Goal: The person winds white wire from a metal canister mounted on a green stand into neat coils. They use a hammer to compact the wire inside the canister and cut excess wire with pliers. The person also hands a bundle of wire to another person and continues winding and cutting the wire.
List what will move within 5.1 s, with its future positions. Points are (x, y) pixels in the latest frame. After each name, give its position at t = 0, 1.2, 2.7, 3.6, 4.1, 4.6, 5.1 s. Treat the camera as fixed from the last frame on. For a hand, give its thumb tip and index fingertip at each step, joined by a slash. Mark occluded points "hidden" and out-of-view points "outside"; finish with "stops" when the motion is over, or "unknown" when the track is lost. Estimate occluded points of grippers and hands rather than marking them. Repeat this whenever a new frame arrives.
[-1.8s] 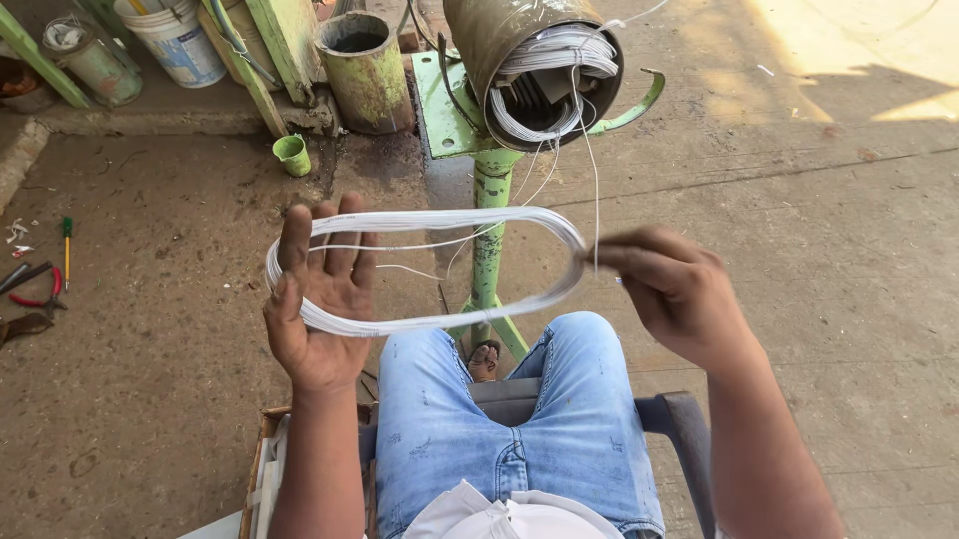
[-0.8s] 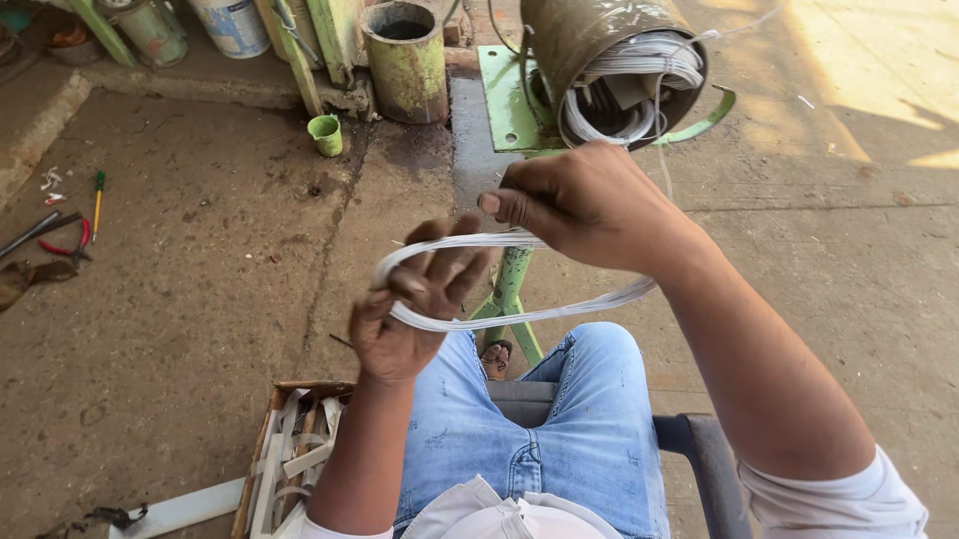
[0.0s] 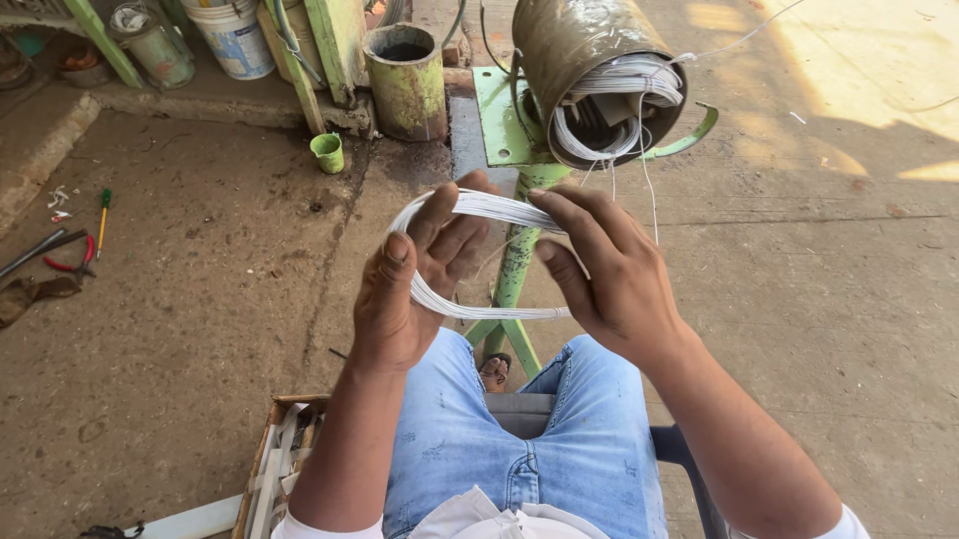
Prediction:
coil of white wire: (494, 255) (556, 228) (596, 197) (708, 243) (672, 249) (726, 228) (752, 219)
left hand: (399, 238)/(454, 189) (481, 164)/(514, 121) (452, 156)/(475, 120) (668, 139)/(701, 116) (654, 167)/(681, 149) (707, 123)/(732, 119) (715, 126)/(752, 120)
right hand: (551, 245)/(549, 201) (630, 291)/(629, 221) (765, 305)/(745, 307) (718, 263)/(731, 176) (717, 250)/(719, 192) (693, 285)/(665, 225) (716, 281)/(677, 234)

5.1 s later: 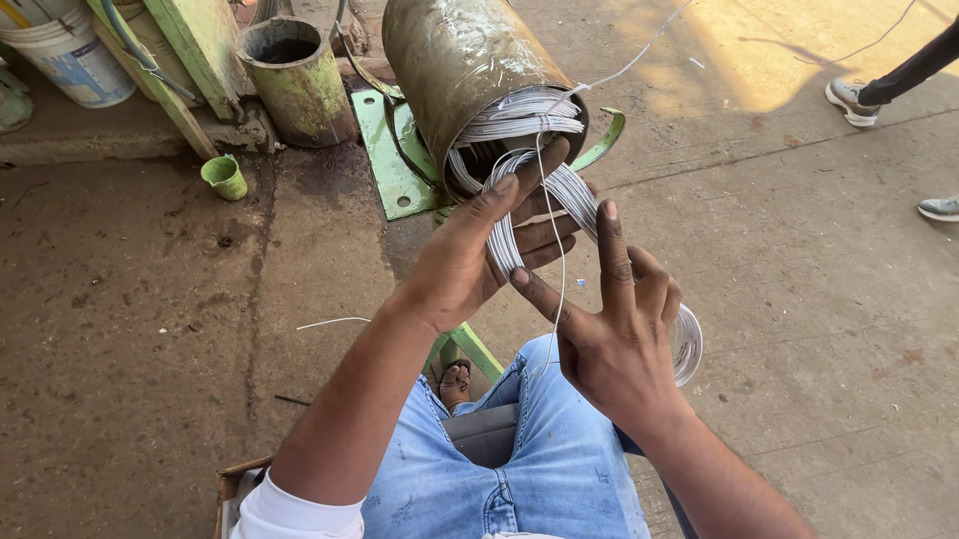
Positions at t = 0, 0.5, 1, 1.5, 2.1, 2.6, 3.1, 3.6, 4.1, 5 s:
coil of white wire: (577, 255) (579, 262) (588, 265) (596, 266) (591, 269) (591, 280) (575, 293) (592, 308) (601, 292) (609, 246)
metal canister with wire windings: (484, 90) (484, 90) (484, 90) (484, 90) (484, 90) (484, 90) (493, 125) (500, 150) (501, 135) (511, 132)
left hand: (505, 177)/(558, 149) (511, 187)/(556, 151) (479, 164)/(555, 151) (500, 178)/(550, 152) (514, 186)/(550, 155) (487, 219)/(538, 251) unknown
right hand: (567, 309)/(511, 278) (586, 311)/(517, 272) (583, 315)/(521, 283) (594, 310)/(522, 288) (595, 313)/(517, 286) (585, 338)/(520, 310) (574, 375)/(525, 345) (587, 389)/(544, 360) (606, 368)/(544, 337) (617, 305)/(546, 239)

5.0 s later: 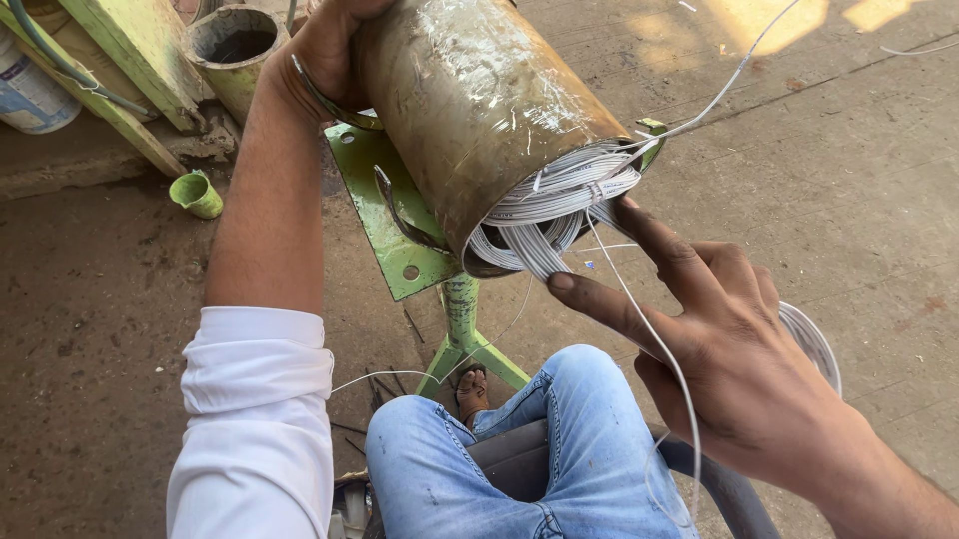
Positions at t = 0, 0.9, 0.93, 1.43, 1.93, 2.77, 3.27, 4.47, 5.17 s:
coil of white wire: (629, 277) (594, 276) (603, 285) (604, 285) (612, 275) (627, 241) (565, 250) (534, 222) (556, 206)
metal canister with wire windings: (491, 127) (482, 111) (482, 110) (472, 109) (480, 109) (450, 115) (461, 231) stops
left hand: outside/(440, 3) outside outside outside outside outside (499, 4)/(503, 4) (444, 267)/(441, 220) (443, 221)/(460, 207)
right hand: (647, 353)/(553, 289) (567, 297)/(546, 196) (582, 282)/(566, 184) (644, 246)/(596, 185) (656, 200)/(623, 152) (495, 291)/(468, 207) (605, 234)/(588, 163) (496, 321)/(462, 276) (467, 268)/(469, 239)

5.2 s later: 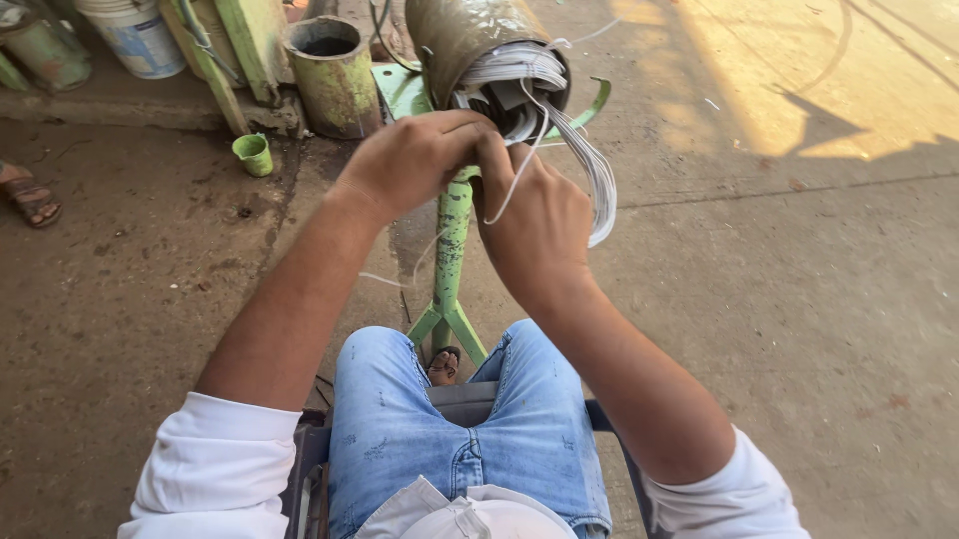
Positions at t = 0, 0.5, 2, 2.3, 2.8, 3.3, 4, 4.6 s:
coil of white wire: (562, 165) (555, 162) (493, 151) (478, 115) (458, 132) (525, 143) (490, 106) (503, 112)
metal canister with wire windings: (487, 57) (487, 57) (487, 57) (487, 57) (487, 57) (485, 47) (457, 33) (482, 43)
left hand: (474, 151)/(490, 139) (487, 123)/(496, 129) (481, 182)/(490, 138) (471, 164)/(466, 145) (401, 64)/(379, 27) (372, 36)/(384, 37) (515, 135)/(511, 142) (535, 28)/(525, 9)
right hand: (485, 174)/(492, 149) (549, 226)/(564, 215) (508, 170)/(500, 100) (505, 162)/(496, 133) (487, 159)/(478, 122) (542, 144)/(551, 134) (544, 137)/(531, 105) (505, 166)/(493, 133)

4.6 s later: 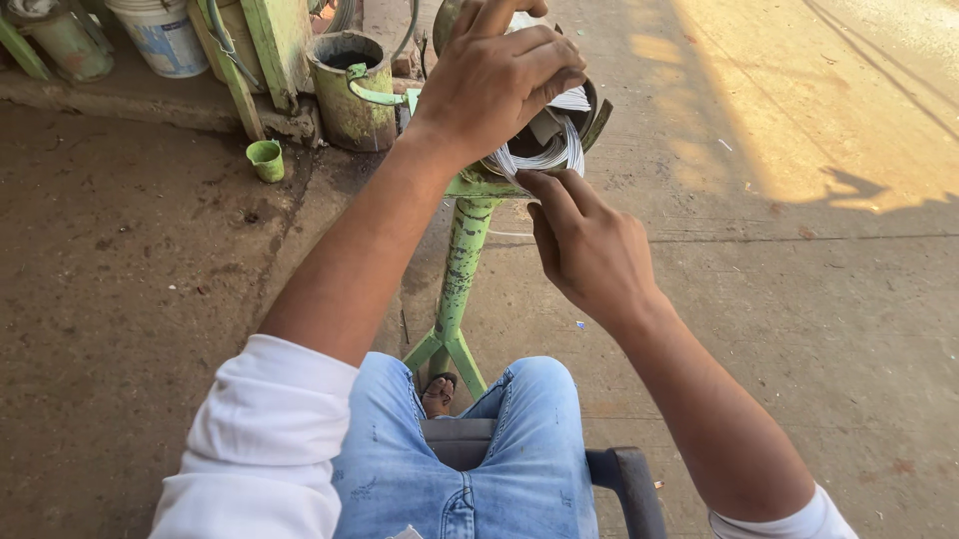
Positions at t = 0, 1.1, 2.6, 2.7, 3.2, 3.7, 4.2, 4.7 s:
coil of white wire: (539, 157) (519, 155) (433, 136) (454, 140) (587, 162) (508, 196) stops
metal canister with wire windings: (524, 87) (504, 79) (504, 83) (514, 89) (518, 98) (509, 100) (516, 112) (516, 112)
left hand: (579, 77)/(569, 56) (490, 184)/(491, 150) (411, 137)/(428, 127) (386, 97)/(416, 87) (564, 230)/(607, 190) (479, 216)/(488, 181) (492, 210)/(473, 181) (486, 208)/(502, 185)
right hand: (536, 210)/(527, 177) (548, 191)/(526, 150) (656, 267)/(656, 260) (668, 258)/(669, 249) (664, 173)/(654, 157) (546, 220)/(544, 185) (527, 209)/(540, 193) (544, 207)/(536, 188)

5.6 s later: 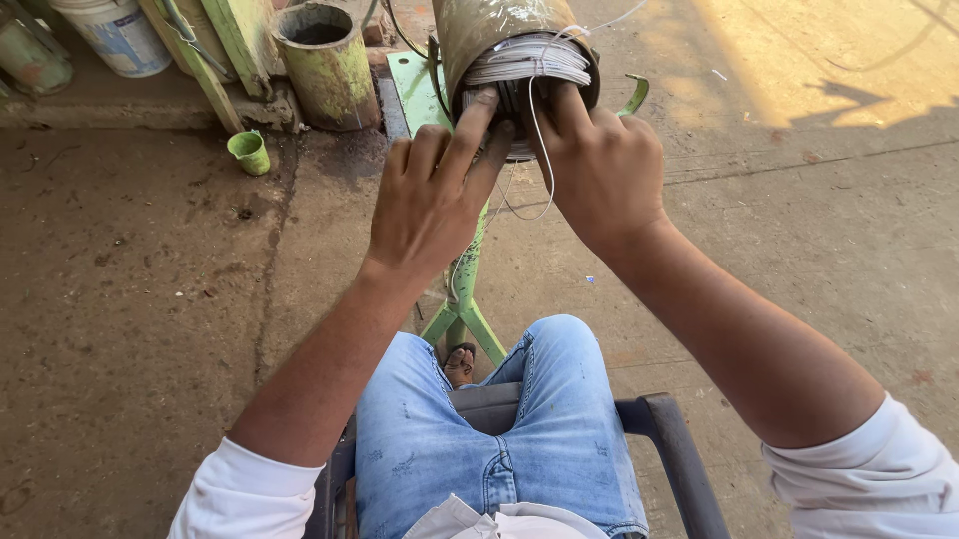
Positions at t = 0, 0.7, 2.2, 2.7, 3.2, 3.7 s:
bunch of flat pale strips: hidden (618, 174) (227, 397) (305, 378) (185, 401) (393, 502)
left hand: (469, 161)/(500, 125) (481, 77)/(476, 71) (239, 412)/(247, 390) (351, 402)/(367, 385) (235, 405)/(224, 404) (399, 518)/(381, 514)
right hand: (547, 127)/(542, 101) (669, 230)/(677, 229) (500, 154)/(502, 87) (556, 360)/(569, 358) (570, 351)/(564, 340) unknown

